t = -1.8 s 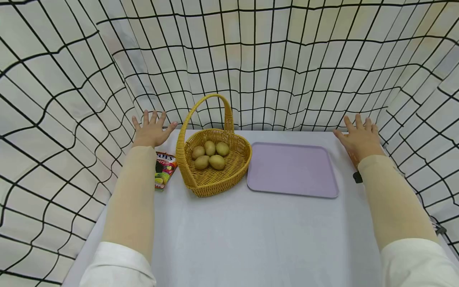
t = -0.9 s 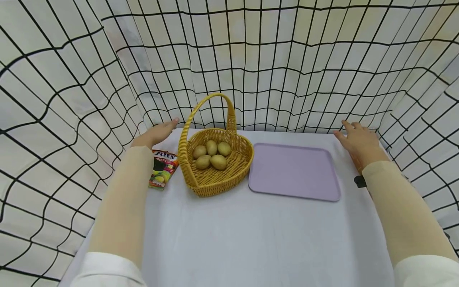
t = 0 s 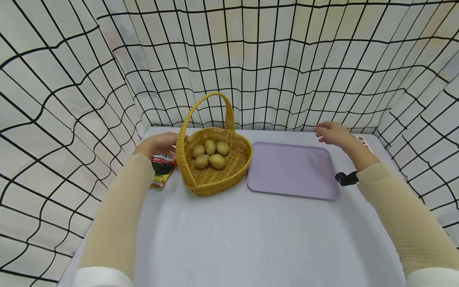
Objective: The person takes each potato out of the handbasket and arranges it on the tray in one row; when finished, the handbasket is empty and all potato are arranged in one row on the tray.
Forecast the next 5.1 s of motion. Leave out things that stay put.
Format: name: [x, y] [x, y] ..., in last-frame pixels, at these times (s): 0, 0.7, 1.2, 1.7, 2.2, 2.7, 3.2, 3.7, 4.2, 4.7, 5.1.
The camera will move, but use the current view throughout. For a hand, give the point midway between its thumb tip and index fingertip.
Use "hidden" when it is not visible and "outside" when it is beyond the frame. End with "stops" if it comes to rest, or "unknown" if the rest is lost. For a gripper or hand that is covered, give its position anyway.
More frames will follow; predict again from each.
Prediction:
yellow-brown potato: [217, 161] [217, 161] [217, 161] [217, 161] [217, 161] [217, 161] [215, 162] [209, 159] [206, 152] [208, 146] [214, 149]
right hand: [305, 127] [268, 127] [241, 131] [229, 134] [222, 141] [216, 147] [210, 156] [201, 158] [199, 148] [202, 141] [207, 141]

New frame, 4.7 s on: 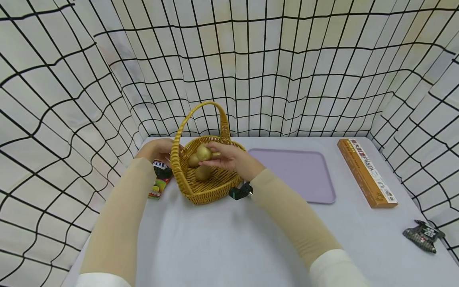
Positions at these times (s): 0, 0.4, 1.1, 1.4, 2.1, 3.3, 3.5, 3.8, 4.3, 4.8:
yellow-brown potato: [204, 153] [210, 156] [226, 156] [235, 155] [254, 155] [258, 165] [256, 167] [256, 167] [253, 167] [252, 166]
right hand: [198, 148] [202, 148] [217, 148] [226, 147] [245, 148] [250, 159] [249, 160] [248, 161] [248, 160] [250, 154]

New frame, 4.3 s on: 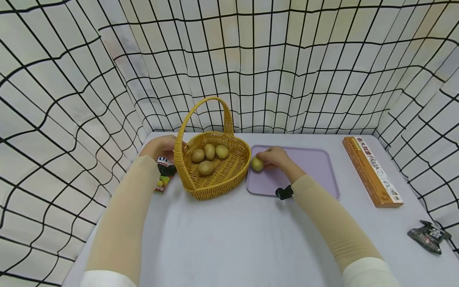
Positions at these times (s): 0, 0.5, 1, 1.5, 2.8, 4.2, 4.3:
right hand: [251, 157] [253, 151] [242, 137] [219, 133] [209, 144] [210, 155] [210, 155]

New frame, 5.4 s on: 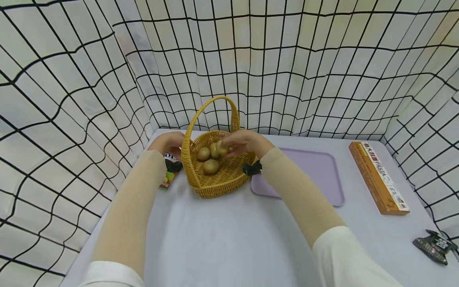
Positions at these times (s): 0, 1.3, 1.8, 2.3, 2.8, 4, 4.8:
yellow-brown potato: [222, 147] [240, 144] [256, 145] [267, 150] [274, 161] [276, 164] [276, 165]
right hand: [212, 146] [232, 139] [248, 141] [260, 147] [266, 158] [268, 160] [270, 162]

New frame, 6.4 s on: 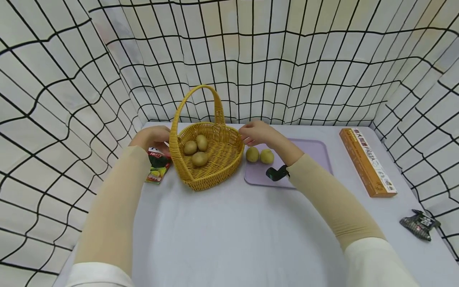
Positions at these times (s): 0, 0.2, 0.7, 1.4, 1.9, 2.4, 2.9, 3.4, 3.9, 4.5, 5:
right hand: [231, 132] [220, 126] [202, 127] [201, 134] [199, 138] [197, 140] [192, 137] [193, 139] [192, 137] [191, 131] [197, 131]

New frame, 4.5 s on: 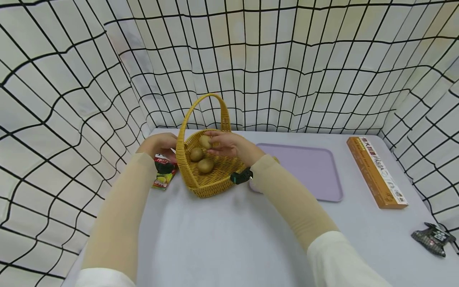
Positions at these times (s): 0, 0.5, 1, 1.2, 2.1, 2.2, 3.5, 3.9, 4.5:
yellow-brown potato: [205, 141] [210, 141] [223, 143] [229, 144] [265, 151] [268, 153] [286, 163] stops
right hand: [198, 138] [204, 137] [216, 139] [222, 140] [258, 149] [261, 150] [280, 159] [282, 156] [278, 144]

